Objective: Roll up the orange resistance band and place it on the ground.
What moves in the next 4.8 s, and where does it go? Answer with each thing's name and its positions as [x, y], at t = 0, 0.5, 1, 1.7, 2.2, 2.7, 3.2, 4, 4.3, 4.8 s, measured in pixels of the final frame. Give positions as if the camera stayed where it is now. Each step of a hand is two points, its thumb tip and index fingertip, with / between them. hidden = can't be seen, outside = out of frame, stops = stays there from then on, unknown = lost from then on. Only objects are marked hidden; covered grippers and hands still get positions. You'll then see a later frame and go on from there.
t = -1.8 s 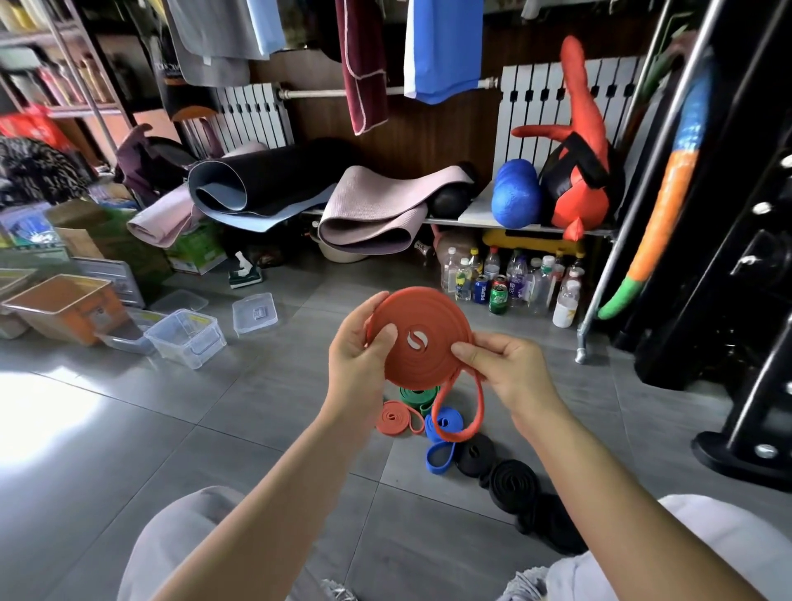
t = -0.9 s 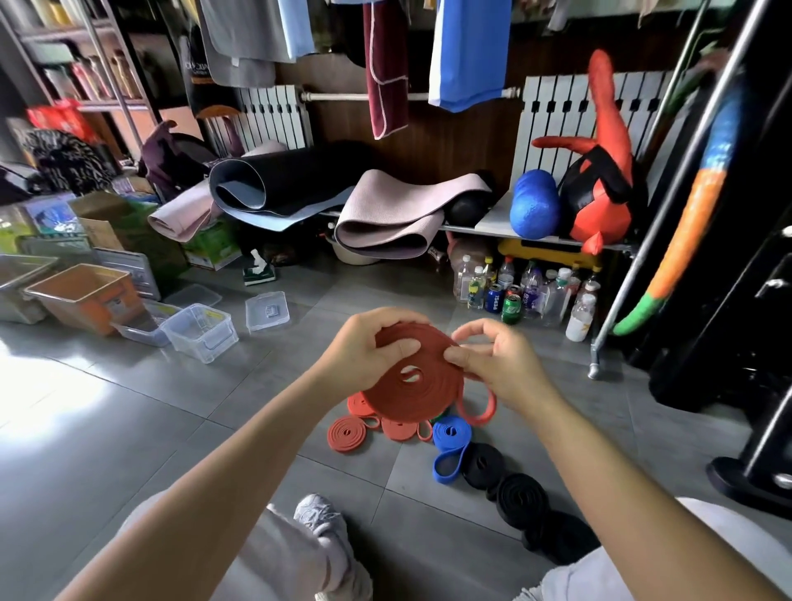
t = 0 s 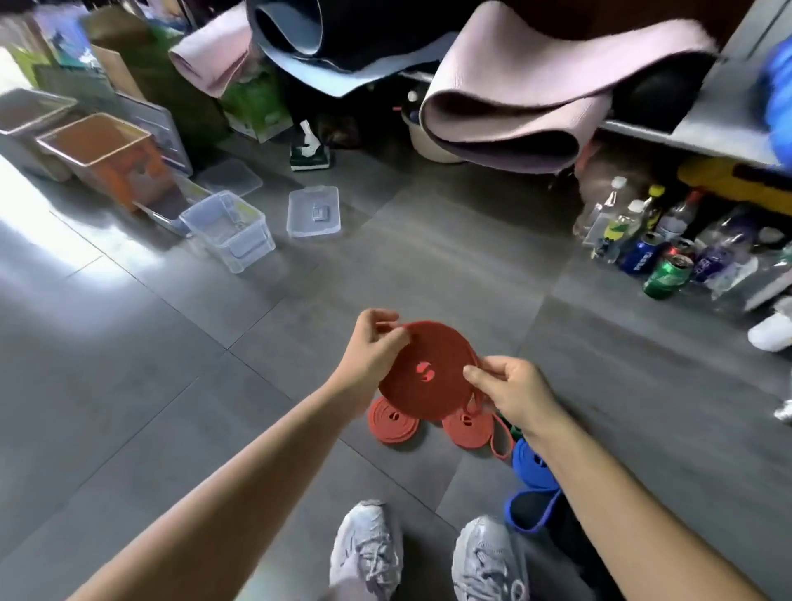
coiled dull orange resistance band: [427, 371] [392, 426] [393, 410] [390, 407] [390, 407] [390, 407] hidden hidden hidden hidden
coiled dull orange resistance band: [469, 425] [469, 425] [469, 425] [458, 435] [456, 445] [402, 422] [393, 414] stops
left hand: [405, 333]/[401, 318] [371, 428]/[377, 411] [375, 420]/[374, 396] [432, 443]/[432, 435] [447, 458]/[444, 441] [395, 429]/[386, 416] [401, 428]/[388, 393] [377, 416]/[372, 399] [375, 412]/[375, 398] [353, 393]/[373, 395]
right hand: [463, 373]/[457, 376] [416, 437]/[414, 444] [414, 415]/[431, 404] [456, 429]/[470, 411] [458, 439]/[470, 427] [406, 418]/[420, 407] [394, 398]/[400, 388] [419, 371]/[426, 354] [431, 366]/[441, 350] [412, 371]/[419, 359]

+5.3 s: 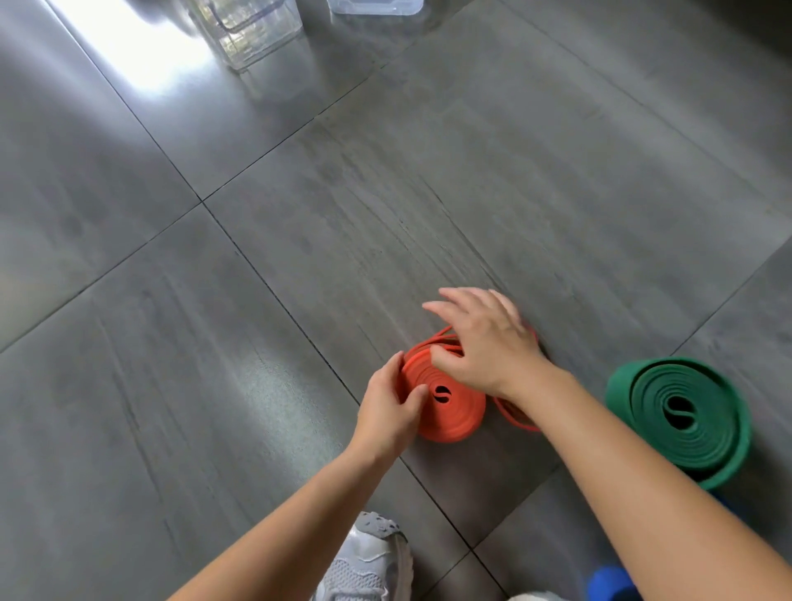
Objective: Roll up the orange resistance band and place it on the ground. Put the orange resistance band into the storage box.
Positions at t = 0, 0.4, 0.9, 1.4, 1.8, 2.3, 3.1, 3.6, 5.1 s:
coiled bright orange resistance band: [443, 394] [442, 393] [438, 385] hidden hidden hidden hidden hidden outside
right hand: [425, 348]/[422, 301] [438, 378]/[474, 353] [432, 379]/[472, 358] unknown

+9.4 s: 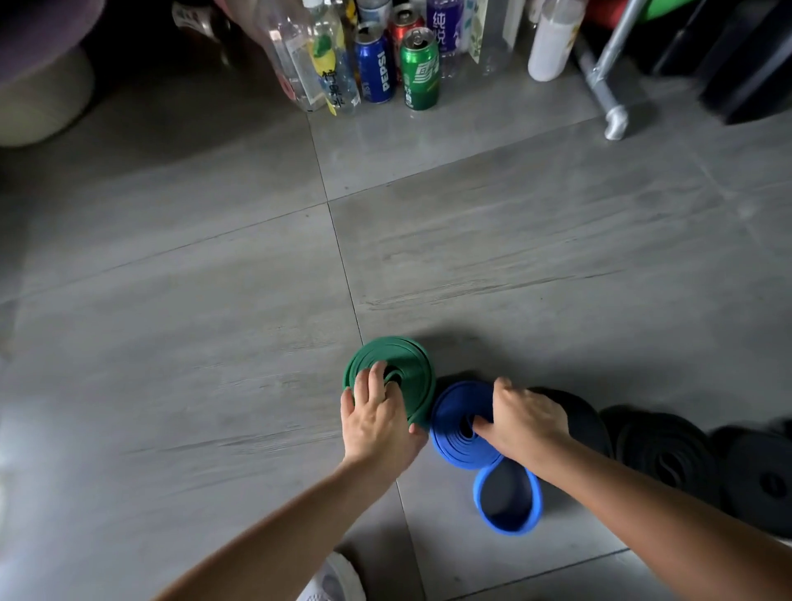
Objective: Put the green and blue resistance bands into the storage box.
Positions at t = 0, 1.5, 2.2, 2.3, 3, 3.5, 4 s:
coiled green resistance band: [390, 378] [387, 379] [302, 354] [148, 320] hidden hidden hidden
coiled blue resistance band: [470, 425] [468, 423] [488, 356] [474, 334] hidden hidden hidden
left hand: [420, 421]/[394, 384] [419, 424]/[392, 394] [310, 459]/[302, 381] [147, 522]/[162, 367] unknown
right hand: [468, 411]/[501, 396] [453, 460]/[468, 424] [494, 504]/[514, 410] outside/[529, 432] unknown

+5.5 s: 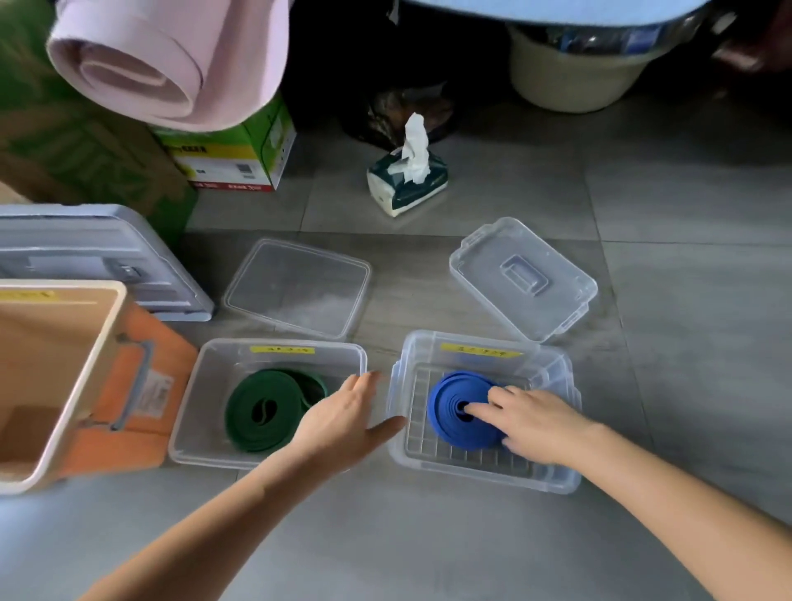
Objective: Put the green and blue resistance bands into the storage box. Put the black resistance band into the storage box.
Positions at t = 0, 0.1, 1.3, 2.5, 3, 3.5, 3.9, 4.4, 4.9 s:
left hand: [402, 414]/[379, 376] [395, 398]/[372, 362] unknown
right hand: [508, 426]/[467, 399] [507, 425]/[479, 384] unknown

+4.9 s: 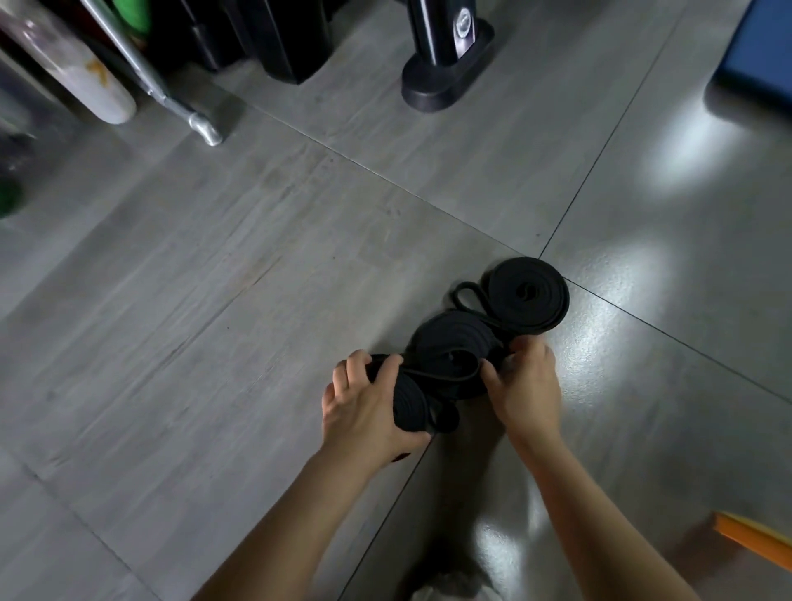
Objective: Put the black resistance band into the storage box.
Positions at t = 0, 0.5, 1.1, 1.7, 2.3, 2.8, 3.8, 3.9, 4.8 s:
coiled black resistance band: [395, 399] [393, 407] [385, 413] [385, 411] [387, 414] hidden hidden hidden hidden
coiled black resistance band: [455, 354] [457, 354] [467, 342] [483, 353] [536, 352] [390, 404] [387, 414] stops
left hand: [430, 429]/[398, 351] [430, 429]/[402, 351] [392, 389]/[402, 355] [388, 390]/[403, 359] [392, 390]/[405, 355] [331, 318]/[390, 356] [380, 387]/[371, 356] stops
right hand: [483, 362]/[509, 347] [477, 353]/[501, 346] [485, 337]/[518, 331] [495, 344]/[525, 368] [545, 352]/[569, 377] [397, 395]/[431, 382] [528, 276]/[562, 283] [541, 287]/[569, 276] [513, 346]/[507, 305]

